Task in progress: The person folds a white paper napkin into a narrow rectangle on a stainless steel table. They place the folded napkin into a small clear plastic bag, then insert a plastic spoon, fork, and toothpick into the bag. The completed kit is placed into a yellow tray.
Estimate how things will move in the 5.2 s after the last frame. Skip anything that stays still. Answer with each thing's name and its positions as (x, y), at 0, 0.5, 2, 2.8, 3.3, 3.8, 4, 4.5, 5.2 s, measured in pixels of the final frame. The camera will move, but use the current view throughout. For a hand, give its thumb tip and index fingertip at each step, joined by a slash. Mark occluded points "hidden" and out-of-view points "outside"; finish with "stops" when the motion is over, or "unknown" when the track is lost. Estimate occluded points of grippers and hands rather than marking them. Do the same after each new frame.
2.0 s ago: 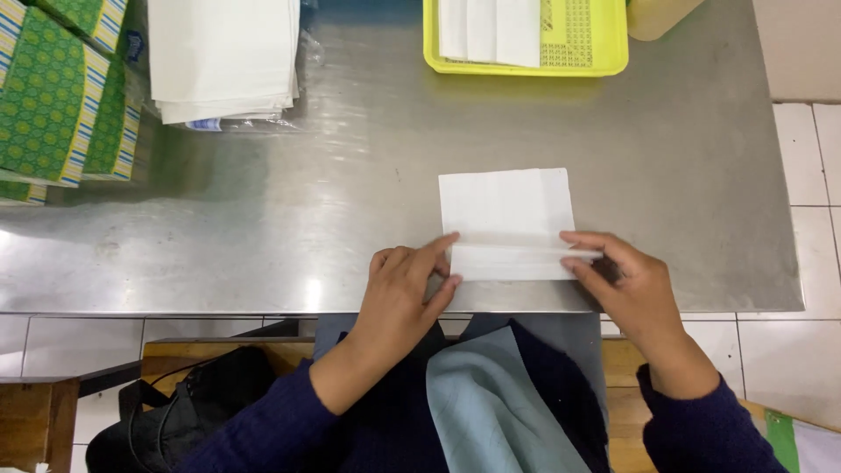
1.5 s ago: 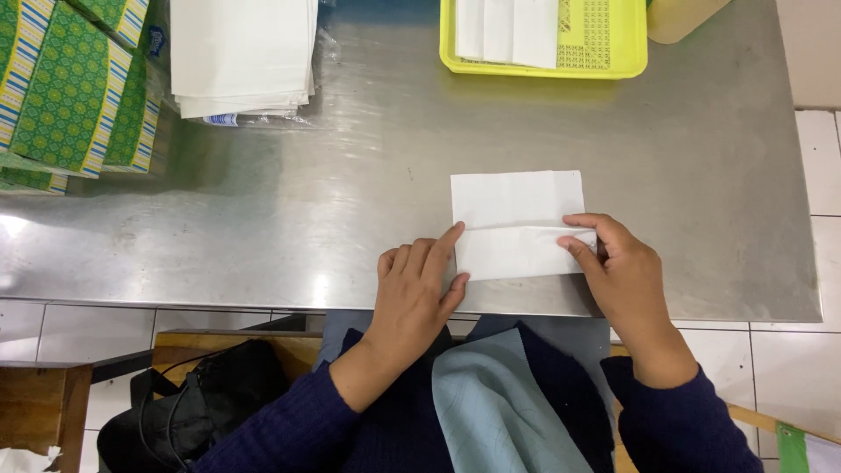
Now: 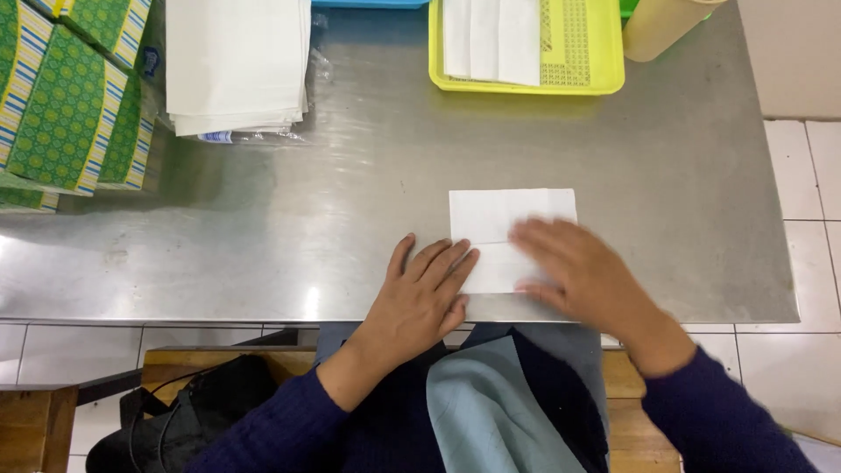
white paper napkin: (507, 239) (525, 269) (521, 265) (530, 265) (568, 250) (534, 207) (526, 194) (486, 147) (477, 158)
left hand: (469, 296)/(479, 256) (475, 306)/(471, 282) (469, 288)/(470, 241) (494, 283)/(481, 263) (534, 292)/(513, 236) (490, 259)/(485, 244) (489, 229)/(477, 189) (522, 106)/(505, 104) (487, 89)/(484, 73)
right hand: (518, 292)/(510, 236) (568, 307)/(558, 273) (512, 299)/(561, 227) (612, 298)/(621, 268) (554, 272)/(546, 261) (530, 217)/(521, 213) (528, 194)/(513, 200) (481, 157)/(482, 163) (473, 172)/(474, 178)

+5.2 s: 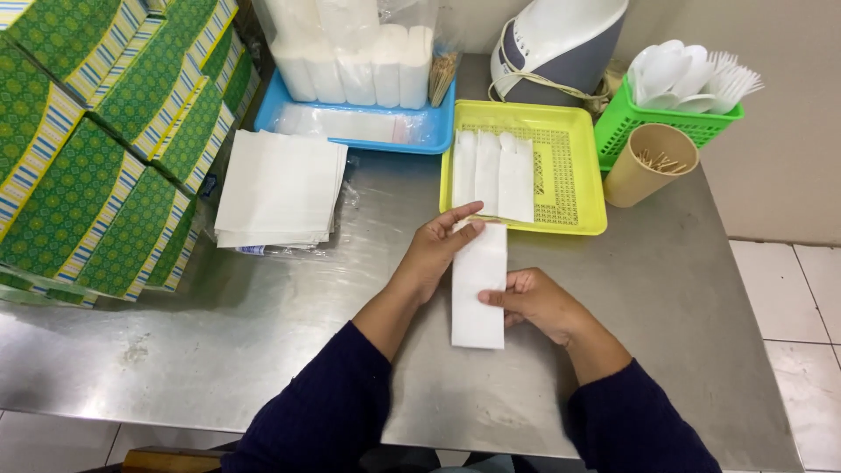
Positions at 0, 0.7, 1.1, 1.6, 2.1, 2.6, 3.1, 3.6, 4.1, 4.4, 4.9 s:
white paper napkin: (478, 284) (485, 252) (490, 238) (518, 344) (507, 374) (507, 356) (494, 374) (502, 369) (499, 367) (500, 353) (501, 350)
left hand: (488, 230)/(486, 214) (495, 240)/(494, 234) (485, 248)/(486, 239) (476, 376)/(483, 322) (468, 346)/(470, 337) (458, 343)/(470, 334) (452, 347)/(466, 344) (452, 358)/(462, 331) outside/(454, 410) (441, 393)/(447, 366) (435, 386)/(437, 354)
right hand: (475, 297)/(476, 301) (477, 300)/(473, 295) (497, 279)/(497, 258) (563, 337)/(557, 319) (537, 367)/(531, 362) (513, 376)/(507, 366) (493, 386)/(497, 367) (490, 445)/(486, 435) (492, 438)/(485, 423) (511, 393)/(508, 375) (514, 368)/(511, 357)

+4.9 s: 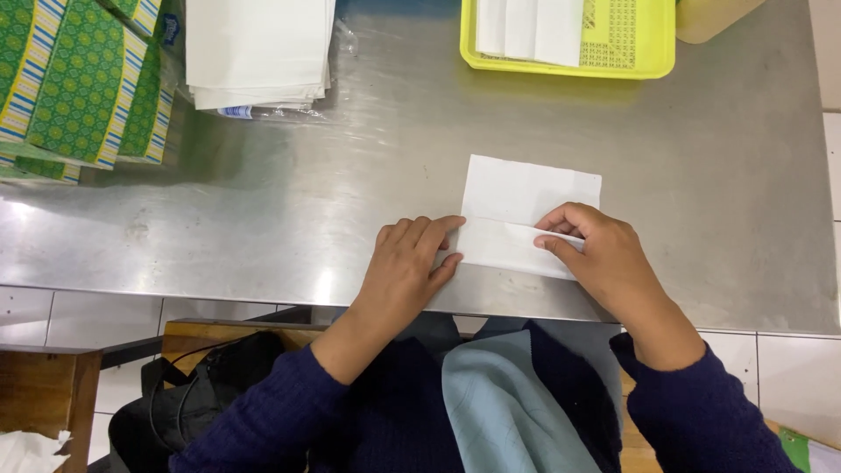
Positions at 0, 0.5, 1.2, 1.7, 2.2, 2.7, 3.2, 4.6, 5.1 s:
white paper napkin: (530, 219) (530, 217) (526, 219) (522, 223) (517, 228) (512, 228) (512, 226) (529, 244) (525, 247)
left hand: (454, 259)/(457, 225) (465, 254)/(466, 239) (474, 181)/(477, 154) (467, 183)/(477, 166) (444, 195)/(453, 196) (441, 209)/(450, 204) (457, 191)/(455, 179) (476, 284)/(479, 248) (475, 284)/(468, 216)
right hand: (542, 238)/(539, 227) (457, 286)/(470, 228) (547, 191)/(544, 163) (529, 185)/(525, 174) (587, 201)/(571, 196) (490, 253)/(516, 185) (501, 193)/(498, 180) (524, 252)/(521, 255) (538, 239)/(528, 238)

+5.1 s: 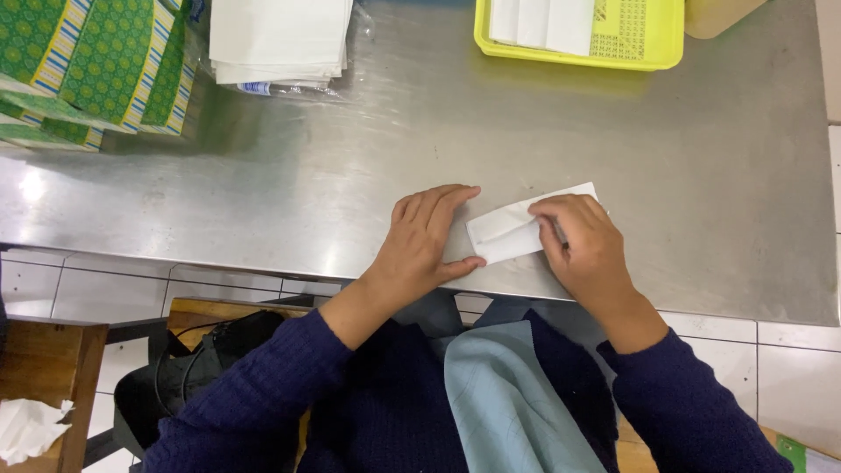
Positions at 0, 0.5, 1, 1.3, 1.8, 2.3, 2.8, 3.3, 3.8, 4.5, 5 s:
white paper napkin: (530, 223) (526, 224) (530, 224) (532, 228) (530, 238) (527, 240) (527, 246) (544, 262) (581, 109) (582, 87) (582, 83)
left hand: (480, 260)/(476, 190) (480, 242)/(482, 206) (467, 240)/(477, 221) (460, 241)/(476, 233) (464, 279)/(478, 253) (474, 269)/(475, 257) (478, 285)/(473, 264) (505, 294)/(518, 249) (555, 148)/(556, 138) (566, 136)/(575, 138) (562, 128)/(570, 140)
right hand: (543, 217)/(533, 215) (532, 214)/(526, 209) (509, 239)/(507, 239) (508, 252)/(502, 248) (511, 271)/(500, 264) (516, 268)/(508, 265) (479, 323)/(505, 228) (533, 310)/(551, 244) (595, 144)/(616, 93) (630, 33)/(619, 30) (587, 44)/(587, 38)

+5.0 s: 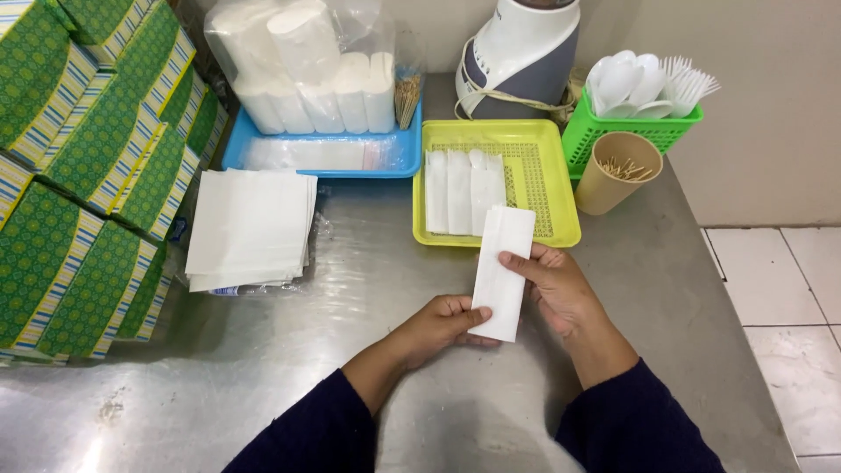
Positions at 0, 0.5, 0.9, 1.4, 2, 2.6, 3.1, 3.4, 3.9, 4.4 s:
white paper napkin: (501, 273) (495, 258) (460, 295) (432, 278) (451, 288) (487, 252) (490, 251) (543, 224) (582, 226) (555, 236)
small clear plastic bag: hidden hidden hidden hidden hidden (334, 155) (315, 136) (358, 186) (475, 310) (462, 319)
left hand: (492, 310)/(503, 315) (490, 315)/(500, 312) (465, 277)/(467, 280) (432, 247)/(438, 247) (447, 256)/(452, 261) (333, 150)/(336, 141) (327, 127)/(323, 116) (384, 164)/(390, 152) (486, 309)/(484, 300) (476, 305)/(473, 296)
right hand: (496, 249)/(497, 239) (473, 275)/(470, 257) (449, 319)/(450, 306) (443, 343)/(439, 334) (448, 314)/(444, 303) (478, 278)/(474, 264) (483, 281)/(481, 258) (522, 255)/(528, 236) (547, 244)/(559, 228) (524, 260)/(532, 239)

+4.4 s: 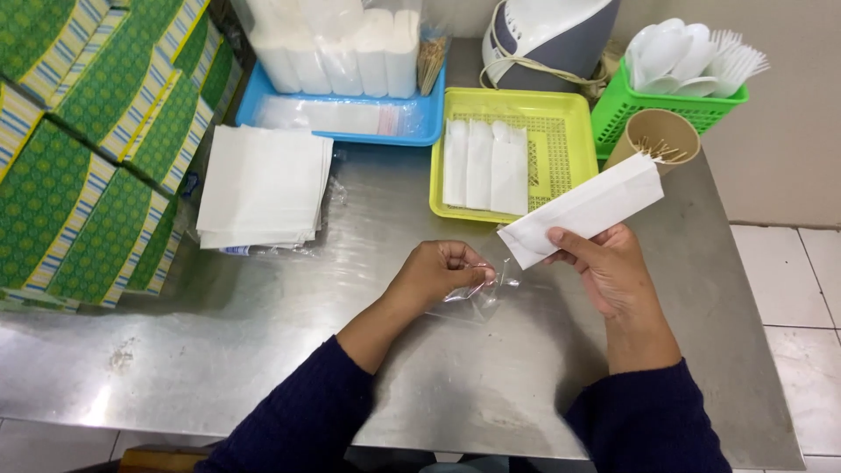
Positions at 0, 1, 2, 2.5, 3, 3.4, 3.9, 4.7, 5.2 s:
white paper napkin: (581, 210) (583, 233) (575, 226) (557, 237) (534, 244) (510, 262) (496, 270) (515, 274) (509, 280)
small clear plastic bag: (476, 290) (464, 312) (477, 290) (475, 302) (474, 294) (480, 289) (481, 281) (512, 275) (513, 275)
left hand: (491, 277)/(488, 268) (486, 302)/(486, 294) (502, 276)/(503, 271) (502, 276)/(505, 266) (495, 265)/(496, 254) (495, 266)/(497, 255) (492, 262)/(494, 250) (505, 288)/(519, 284) (505, 284)/(518, 276)
right hand: (546, 233)/(555, 213) (549, 264)/(546, 223) (531, 257)/(534, 221) (523, 265)/(522, 233) (529, 236)/(531, 230) (528, 236)/(531, 228) (532, 248)/(535, 226) (569, 236)/(568, 240) (562, 243)/(576, 244)

